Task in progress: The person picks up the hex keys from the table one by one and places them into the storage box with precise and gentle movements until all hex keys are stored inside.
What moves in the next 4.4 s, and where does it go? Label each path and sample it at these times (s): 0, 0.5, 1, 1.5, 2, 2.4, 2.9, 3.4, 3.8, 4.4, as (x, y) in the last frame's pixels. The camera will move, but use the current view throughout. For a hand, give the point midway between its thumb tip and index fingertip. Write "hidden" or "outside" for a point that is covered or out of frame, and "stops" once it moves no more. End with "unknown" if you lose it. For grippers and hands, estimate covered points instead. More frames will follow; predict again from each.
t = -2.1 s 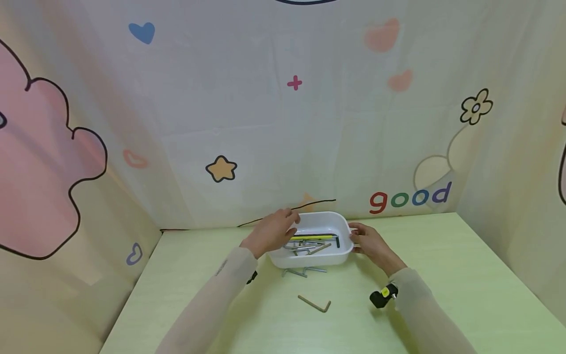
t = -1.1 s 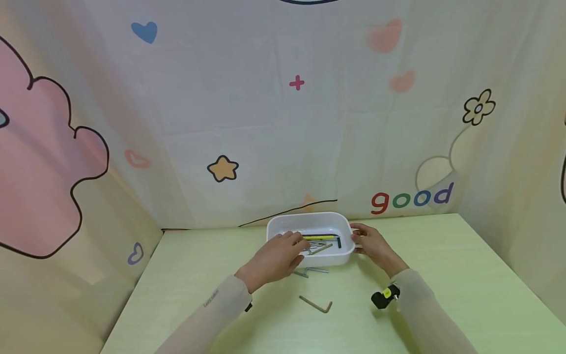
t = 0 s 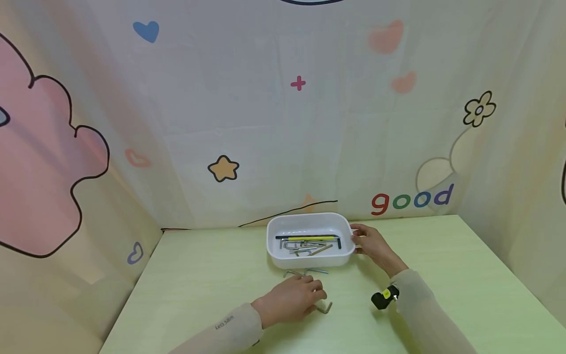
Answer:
gold hex key: (319, 309) (321, 309) (322, 309) (323, 312) (321, 311) (321, 304) (319, 294) (317, 281) (313, 265) (308, 242)
left hand: (319, 294) (319, 299) (320, 299) (321, 299) (321, 299) (317, 293) (314, 282) (311, 270) (308, 259) (303, 238)

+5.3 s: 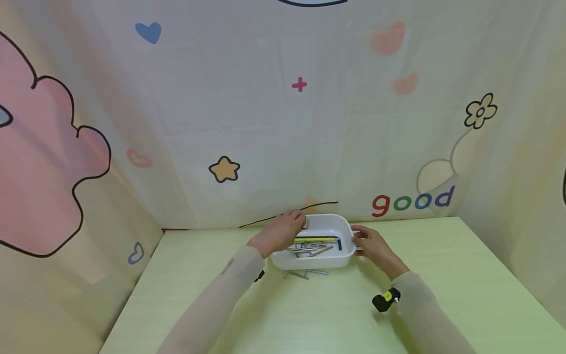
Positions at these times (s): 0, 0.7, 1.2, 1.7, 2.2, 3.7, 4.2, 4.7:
gold hex key: (304, 226) (302, 224) (303, 225) (301, 249) stops
left hand: (302, 226) (303, 224) (303, 226) (303, 228) (305, 228) (310, 262) (306, 272) (303, 275)

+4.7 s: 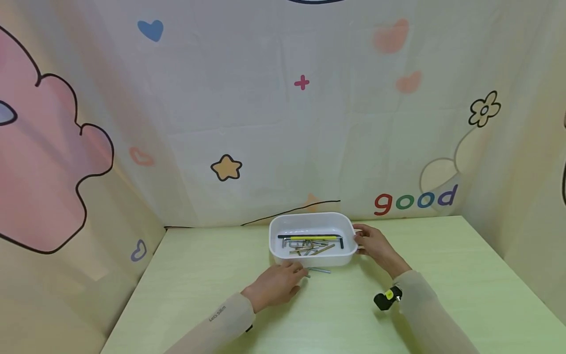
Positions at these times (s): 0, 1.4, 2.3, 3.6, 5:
silver hex key: (307, 275) (300, 291) (304, 280) (296, 244) hidden
left hand: (304, 274) (300, 280) (301, 270) (294, 236) (306, 224)

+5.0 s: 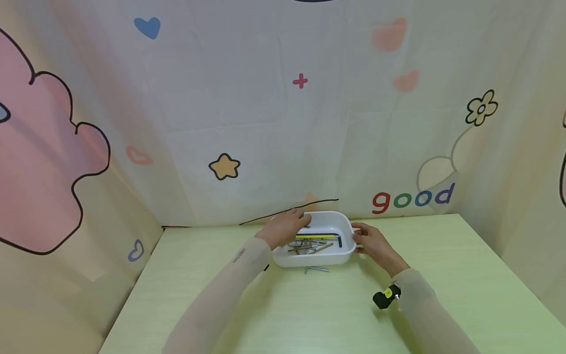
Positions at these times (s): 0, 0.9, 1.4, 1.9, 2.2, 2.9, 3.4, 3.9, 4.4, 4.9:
silver hex key: (317, 269) (317, 269) (317, 269) (317, 269) (317, 269) hidden hidden (323, 271) (322, 280) (320, 289)
left hand: (304, 223) (309, 228) (308, 232) (310, 238) (315, 245) (323, 272) (324, 275) (325, 276) (319, 274) (321, 279)

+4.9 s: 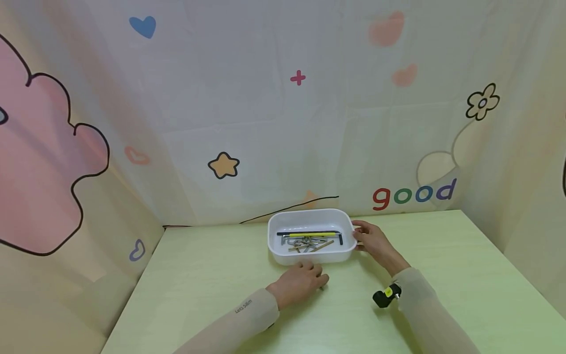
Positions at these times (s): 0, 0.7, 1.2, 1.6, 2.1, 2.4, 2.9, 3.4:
silver hex key: (321, 287) (323, 285) (322, 275) (320, 267) (316, 253) hidden hidden hidden
left hand: (321, 277) (320, 273) (317, 266) (316, 259) (312, 246) (305, 237) (302, 228) (307, 223)

